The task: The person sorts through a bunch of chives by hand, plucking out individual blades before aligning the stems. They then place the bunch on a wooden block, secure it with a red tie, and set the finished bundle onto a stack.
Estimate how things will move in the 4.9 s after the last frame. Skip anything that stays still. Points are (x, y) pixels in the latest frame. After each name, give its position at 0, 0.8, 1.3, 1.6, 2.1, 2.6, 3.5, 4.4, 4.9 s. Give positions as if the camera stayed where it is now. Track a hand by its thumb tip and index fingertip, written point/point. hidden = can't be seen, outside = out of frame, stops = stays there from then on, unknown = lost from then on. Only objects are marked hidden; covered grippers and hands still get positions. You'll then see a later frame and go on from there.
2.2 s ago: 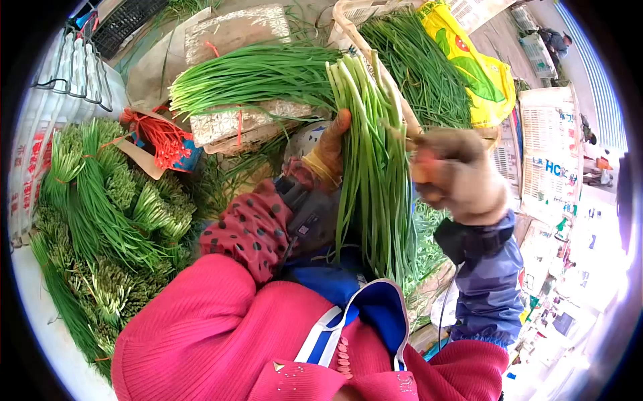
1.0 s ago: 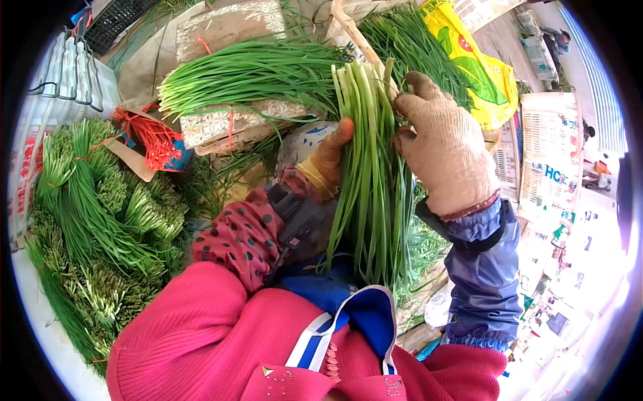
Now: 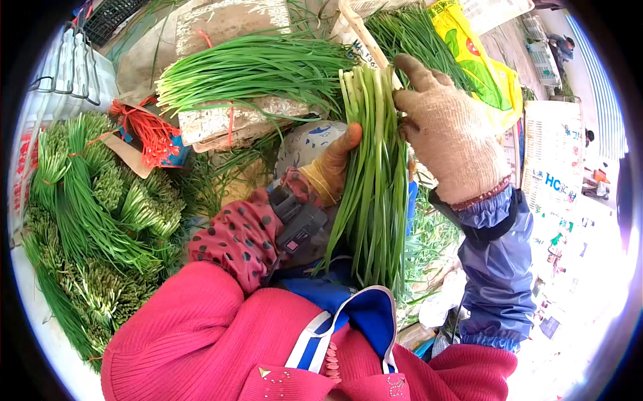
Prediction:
handful of trimmed chives: (375, 170) (379, 170) (394, 142) (393, 112) (322, 74) (266, 59) (228, 64) hidden hidden
large bundle of trimmed chives: (253, 70) (253, 70) (253, 70) (253, 70) (253, 70) (253, 70) (245, 76) (255, 93) (250, 87)
red tie: (231, 118) (231, 118) (231, 118) (231, 118) (231, 118) (231, 118) (231, 118) (203, 48) (204, 44)
left hand: (346, 122)/(405, 135) (363, 121)/(402, 134) (403, 159)/(418, 139) (387, 182)/(388, 137) (274, 72)/(260, 53) (166, 162)/(155, 153) (202, 98)/(204, 46) (203, 76)/(204, 50) (200, 82)/(198, 49)
right hand: (416, 120)/(410, 101) (448, 83)/(447, 81) (359, 214)/(418, 158) (395, 177)/(436, 118) (368, 129)/(366, 48) (327, 81)/(298, 26) (260, 63)/(231, 36) (209, 44)/(217, 39) (210, 49)/(209, 46)

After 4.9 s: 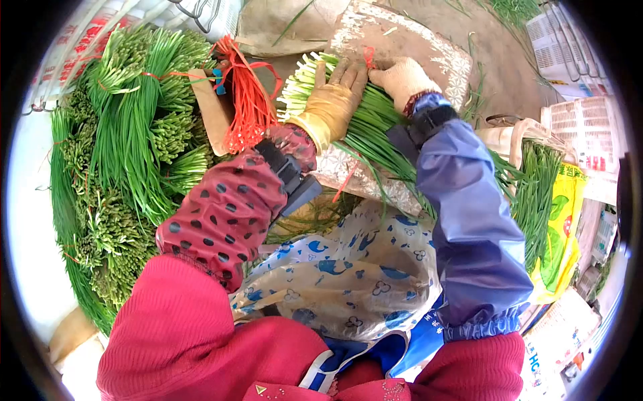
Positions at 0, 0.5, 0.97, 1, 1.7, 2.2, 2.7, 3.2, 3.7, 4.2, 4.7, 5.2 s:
large bundle of trimmed chives: (374, 122) (408, 134) (390, 126) (389, 124) (417, 122) (422, 128) (421, 130) (410, 122) (412, 120) (498, 121) (345, 153) (436, 111)
red tie: (369, 60) (372, 81) (368, 75) (369, 75) (365, 86) (359, 85) (353, 101) (364, 94) (371, 107) (394, 97) (386, 115) (382, 125)
left hand: (341, 106)/(362, 69) (359, 128)/(367, 81) (340, 183)/(347, 176) (341, 181)/(346, 175) (367, 99)/(367, 109) (362, 96)/(364, 106) (364, 116)/(369, 67) (349, 104)/(354, 73) (365, 93)/(371, 73) (420, 114)/(424, 69) (384, 117)/(386, 78) (364, 128)/(373, 89)
right hand: (376, 82)/(375, 72) (363, 83)/(372, 82) (367, 82)/(373, 79) (367, 82)/(373, 79) (374, 82)/(376, 76) (370, 93)/(369, 79) (371, 87)/(374, 81) (328, 137)/(329, 127) (342, 136)/(340, 129) (328, 207)/(331, 181) (339, 192)/(348, 168) (382, 127)/(382, 118)

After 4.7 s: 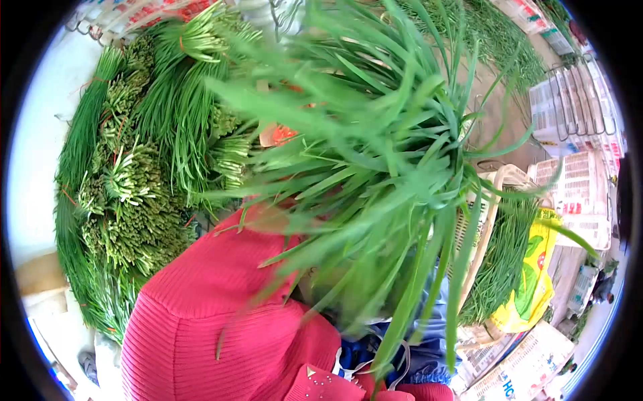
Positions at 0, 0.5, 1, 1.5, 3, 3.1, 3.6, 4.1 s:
large bundle of trimmed chives: (382, 160) (442, 148) (428, 155) (408, 154) (46, 240) (46, 270) (113, 328) (95, 334)
red tie: (415, 141) (405, 151) (397, 165) (398, 172) (80, 257) (58, 259) (125, 321) (112, 322)
left hand: (412, 142)/(418, 117) (390, 152)/(401, 125) (384, 160)/(405, 123) (289, 240)/(303, 204) (65, 260)/(48, 232) (51, 279)/(41, 260) (132, 338)/(122, 343) (108, 349)/(102, 353)
right hand: (397, 166)/(401, 157) (414, 145)/(414, 141) (376, 201)/(373, 199) (421, 188)/(428, 132) (317, 184)/(322, 133) (342, 220)/(338, 195) (338, 252)/(347, 238) (350, 249)/(357, 238)

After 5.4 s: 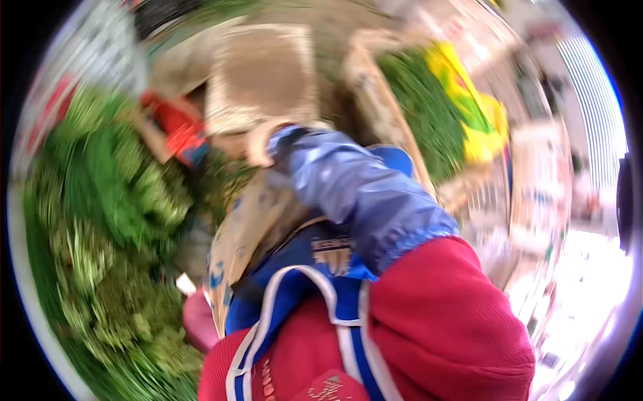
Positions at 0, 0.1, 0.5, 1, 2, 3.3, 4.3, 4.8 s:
bunch of untrimmed chives: hidden hidden hidden hidden (431, 157) (436, 127) (437, 129) (425, 123)
left hand: (160, 342)/(146, 339) (104, 323)/(90, 318) (216, 82)/(230, 55) (345, 90)/(366, 83) (417, 156)/(446, 154) (438, 135)/(452, 126) (430, 138)/(444, 135) (437, 125)/(445, 117)
right hand: (244, 157)/(250, 150) (252, 142)/(256, 136) (435, 204)/(455, 191) (438, 177)/(444, 179) (434, 155)/(427, 159) (401, 178)/(404, 183) (456, 133)/(448, 129) (414, 193)/(409, 192)

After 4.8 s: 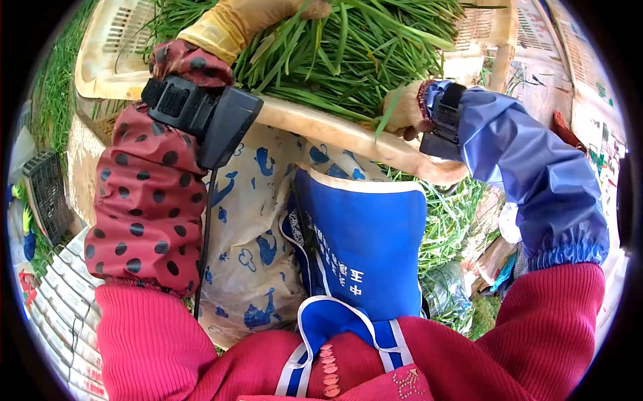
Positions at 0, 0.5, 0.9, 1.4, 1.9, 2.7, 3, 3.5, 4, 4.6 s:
bunch of untrimmed chives: (301, 30) (307, 34) (315, 34) (312, 3) outside outside hidden hidden outside hidden
left hand: (332, 11)/outside (335, 15)/outside (334, 16)/outside (334, 18)/outside outside (196, 64)/(134, 1) (172, 308)/(139, 260) outside/(424, 400) unknown
right hand: (402, 134)/(394, 127) (365, 132)/(371, 119) (360, 121)/(363, 109) (370, 124)/(387, 114) outside outside unknown

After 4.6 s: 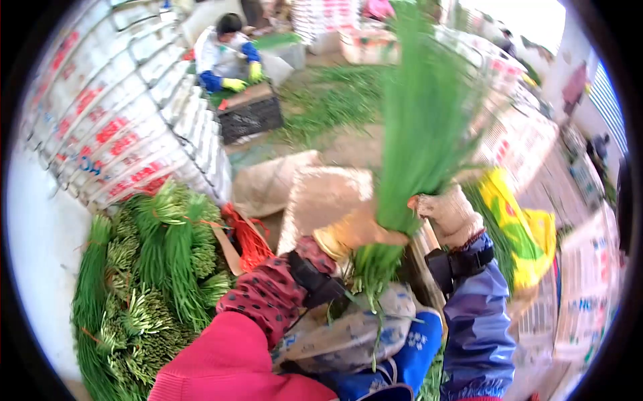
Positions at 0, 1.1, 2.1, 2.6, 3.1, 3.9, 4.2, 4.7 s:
bunch of untrimmed chives: (412, 160) (363, 193) (463, 359) (429, 390) (435, 377) (426, 376) (424, 364) (437, 384)
left hand: (409, 243)/(412, 198) (325, 250)/(354, 252) (403, 394)/(420, 380) outside/(388, 395) (392, 391)/(406, 377) (387, 380)/(404, 369) (378, 365)/(399, 356) (390, 366)/(420, 359)
right hand: (417, 209)/(409, 186) (356, 204)/(356, 195) (467, 397)/(467, 360) outside/(471, 400) outside outside outside outside/(467, 396)

